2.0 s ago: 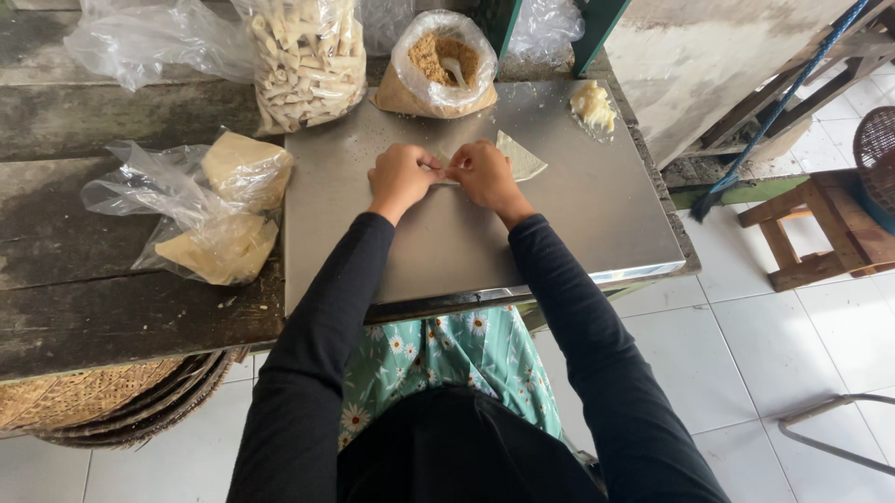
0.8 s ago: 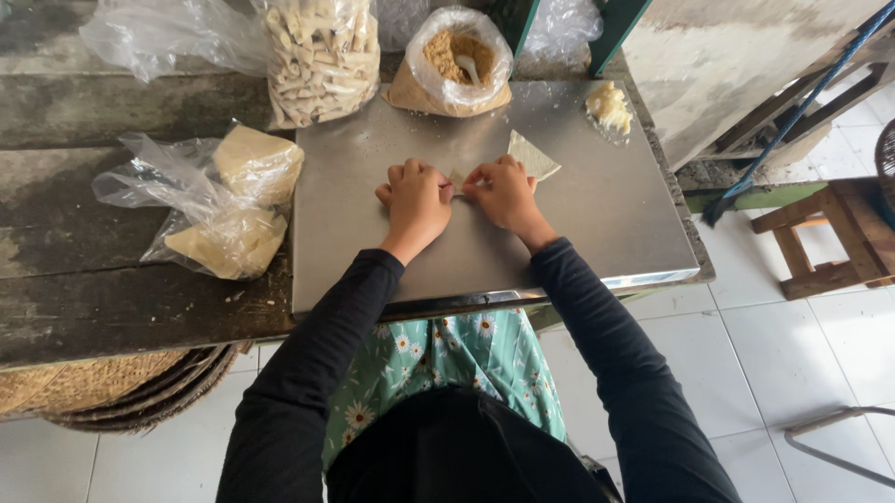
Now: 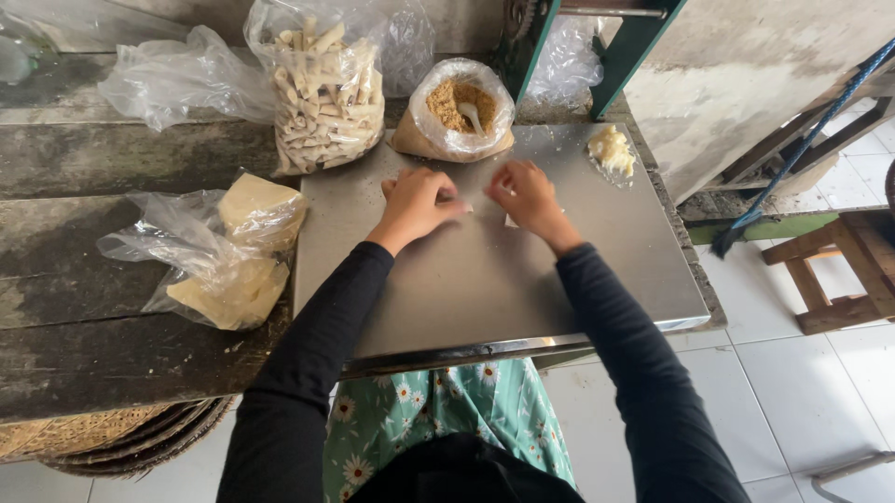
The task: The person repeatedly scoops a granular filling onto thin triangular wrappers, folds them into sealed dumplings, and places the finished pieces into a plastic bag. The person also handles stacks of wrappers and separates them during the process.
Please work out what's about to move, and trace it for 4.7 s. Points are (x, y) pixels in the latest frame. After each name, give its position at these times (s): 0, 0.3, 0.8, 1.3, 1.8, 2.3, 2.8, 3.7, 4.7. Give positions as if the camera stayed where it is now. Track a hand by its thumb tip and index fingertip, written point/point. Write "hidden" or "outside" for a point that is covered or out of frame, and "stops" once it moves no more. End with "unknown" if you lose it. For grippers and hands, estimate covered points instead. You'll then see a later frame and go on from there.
small rolled wrapper: (460, 207) (408, 136) outside (295, 32) stops
thin triangular wrapper: (512, 219) (518, 197) (458, 193) (467, 209) (467, 209) (466, 207) (462, 208) stops
white plastic spoon: (471, 116) (471, 116) (471, 116) (472, 113) (467, 97) (481, 109) (492, 107) (470, 219) (464, 114)
left hand: (462, 209)/(448, 199) (447, 155)/(432, 154) (299, 2)/outside (433, 154)/(416, 146) (448, 219)/(435, 209) (450, 209)/(437, 206) (435, 211)/(432, 201) (436, 219)/(432, 209) (442, 215)/(441, 205)
right hand: (486, 189)/(497, 184) (514, 227)/(516, 219) (458, 204)/(462, 198) (487, 138)/(483, 117) (472, 106)/(471, 98) (505, 95)/(498, 97) (536, 104)/(522, 107) (505, 230)/(492, 224) (492, 133)/(501, 111)

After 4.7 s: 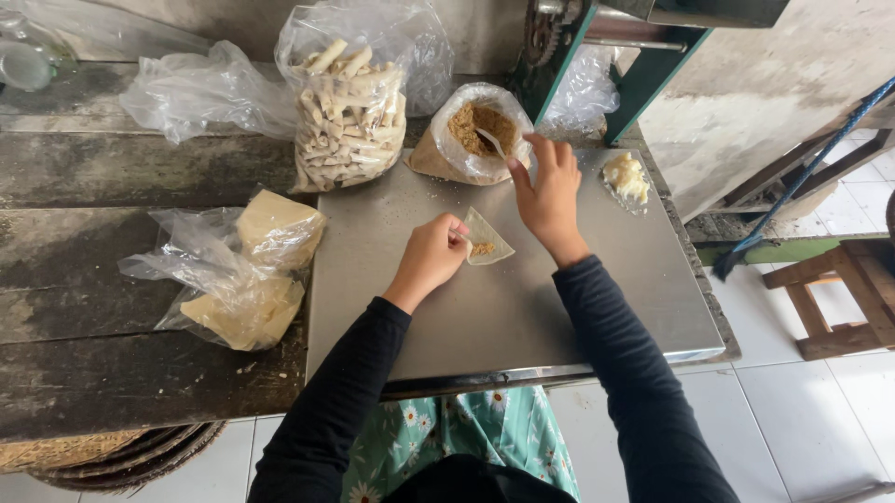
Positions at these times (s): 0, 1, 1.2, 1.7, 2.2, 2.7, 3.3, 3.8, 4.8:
left hand: (463, 242)/(463, 231) (473, 247)/(468, 245) (474, 248)/(468, 246) (474, 249)/(469, 247) (473, 258)/(468, 253) (473, 243)/(463, 237) (467, 244)/(461, 242) (475, 240)/(464, 239) (471, 231)/(467, 227)
right hand: (519, 163)/(529, 142) (488, 250)/(489, 230) (485, 255)/(482, 244) (485, 258)/(481, 246) (483, 264)/(477, 249) (476, 242)/(482, 239) (481, 245)/(482, 240) (483, 238)/(485, 234) (485, 229)/(490, 225)

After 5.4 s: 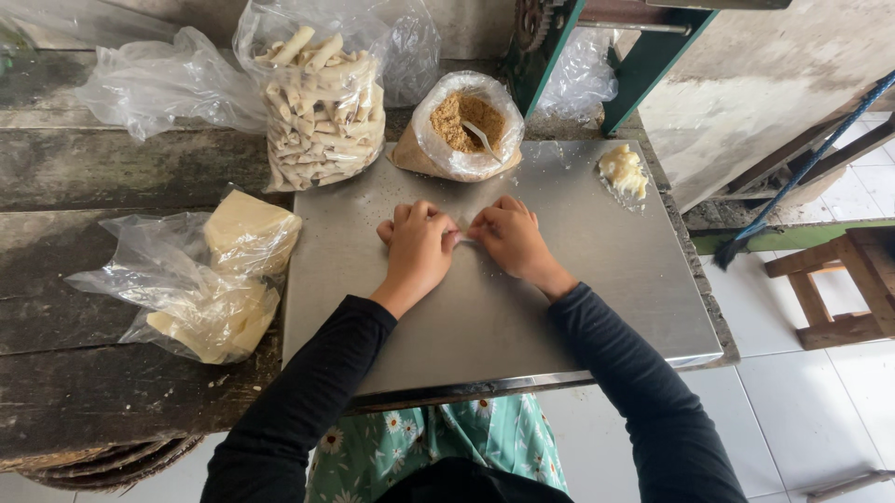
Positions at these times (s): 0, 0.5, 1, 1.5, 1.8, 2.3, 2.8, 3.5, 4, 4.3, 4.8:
thin triangular wrapper: (463, 235) (461, 229) (468, 218) (323, 10) (306, 23) (336, 41) (331, 49) (316, 44) (322, 34) (326, 28) (331, 18)
clear bag of rolled snacks: (320, 105) (320, 105) (320, 105) (320, 105) (320, 105) (336, 109) (340, 106) (332, 111) (348, 115) (339, 108) (336, 107)
left hand: (457, 239)/(453, 239) (449, 222)/(449, 209) (465, 218)/(460, 211) (310, 3)/(293, 24) outside (340, 80)/(337, 71) (306, 37)/(321, 66) (330, 59)/(296, 14) (339, 33)/(345, 20) (303, 21)/outside outside
right hand: (474, 232)/(475, 230) (491, 248)/(465, 231) (494, 220)/(477, 188) (496, 218)/(492, 203) (494, 218)/(490, 211) (488, 219)/(484, 211) (487, 222)/(484, 216) stops

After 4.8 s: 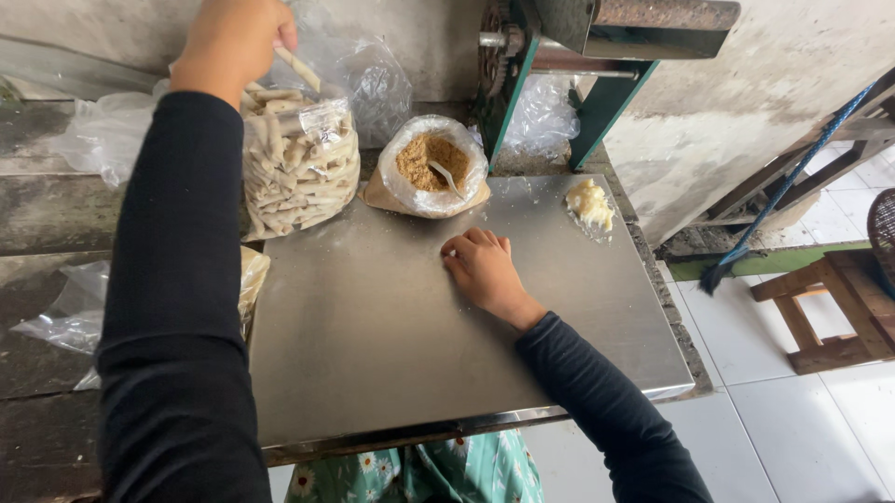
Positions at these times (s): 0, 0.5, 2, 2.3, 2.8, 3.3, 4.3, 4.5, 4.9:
clear bag of wrapper stacks: (81, 319) (81, 319) (180, 348) (148, 381) (145, 379) (215, 325) (197, 330) (200, 322) (203, 316)
left hand: (271, 35)/(283, 43) (310, 1)/(297, 2) (327, 444)/(308, 412) (340, 470)/(280, 426) (326, 464)/(328, 450) (91, 392)/(74, 375) (95, 341)/(108, 345) (96, 335)/(115, 335) (160, 344)/(139, 331)
right hand: (449, 261)/(446, 255) (449, 261)/(445, 256) (413, 330)/(420, 314) (363, 409)/(348, 401) (283, 404)/(242, 371) (228, 351)/(232, 343) (203, 336)/(196, 325) (185, 394)/(168, 356) (222, 295)/(219, 290)

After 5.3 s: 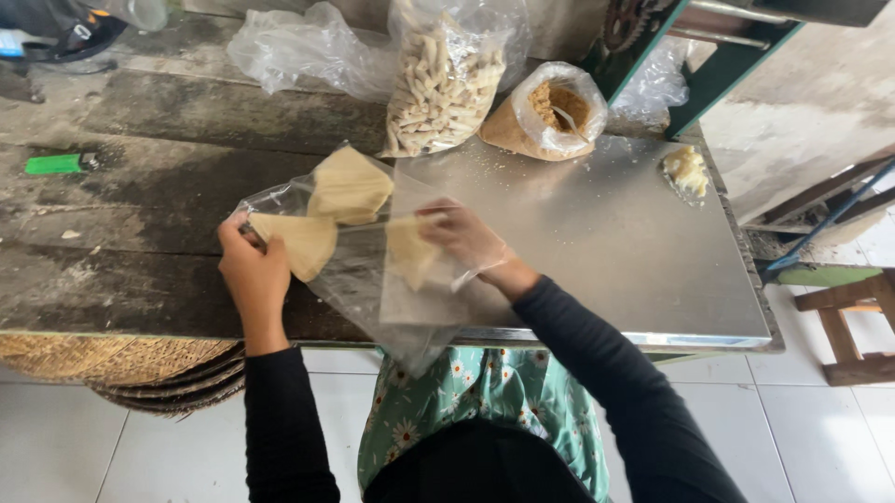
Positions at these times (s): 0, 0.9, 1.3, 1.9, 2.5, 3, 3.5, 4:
clear bag of wrapper stacks: (333, 231) (273, 240) stops
small stack of triangular wrappers: (411, 247) (536, 191) (760, 222) (641, 108) (604, 187) (567, 205) (556, 193) (562, 206)
left hand: (278, 236)/(248, 215) (416, 260)/(402, 225) (580, 232)/(589, 221) (563, 193)/(569, 185) (558, 210)/(566, 207) (517, 169)/(559, 195) (542, 198)/(559, 185) (551, 207)/(563, 194)
right hand: (420, 234)/(413, 220) (555, 187)/(547, 183) (783, 212)/(773, 199) (658, 107)/(644, 105) (618, 166)/(607, 166) (573, 182)/(563, 154) (578, 210)/(570, 182) (575, 203)/(566, 191)

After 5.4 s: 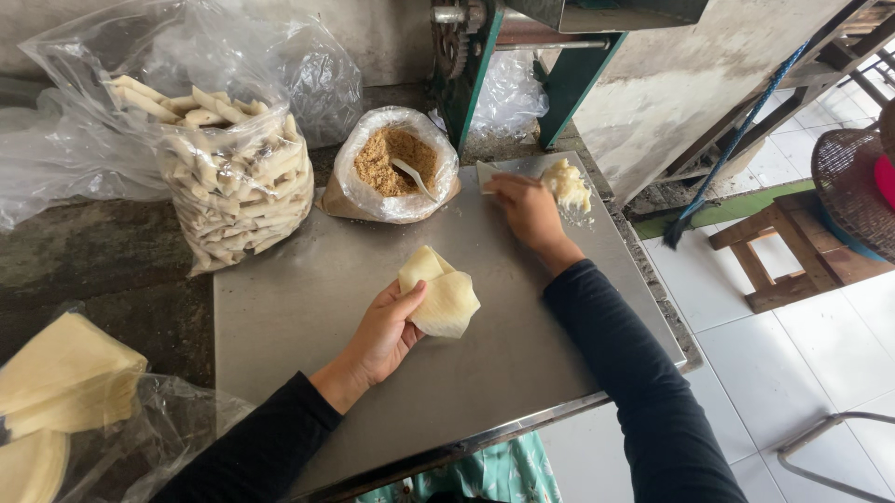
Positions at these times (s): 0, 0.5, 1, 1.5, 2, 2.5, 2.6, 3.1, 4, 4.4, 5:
small stack of triangular wrappers: (438, 293) (437, 294) (422, 276) (419, 272) (412, 268) (424, 274) (424, 276) (423, 280) (426, 278) (432, 276) (431, 273)
thin triangular wrapper: (488, 177) (495, 185) (494, 201) stops
thin triangular wrapper: hidden hidden hidden hidden (437, 281) (476, 227) (531, 180) (502, 189) (501, 193) (507, 205) (507, 205)
left hand: (420, 282)/(438, 273) (420, 283)/(436, 274) (374, 260)/(424, 256) (381, 262)/(437, 262) (407, 270)/(417, 254) (416, 278)/(421, 259) (414, 278)/(422, 260) (415, 282)/(422, 264) (406, 272)/(425, 264) (375, 260)/(437, 256) (404, 271)/(435, 252)
right hand: (499, 191)/(491, 183) (497, 209)/(490, 196) (452, 267)/(457, 243) (427, 316)/(428, 282) (442, 273)/(434, 271) (501, 207)/(489, 201) (536, 182)/(530, 177) (516, 204)/(498, 194) (514, 214)/(497, 206) (443, 290)/(437, 260) (432, 291)/(425, 281)

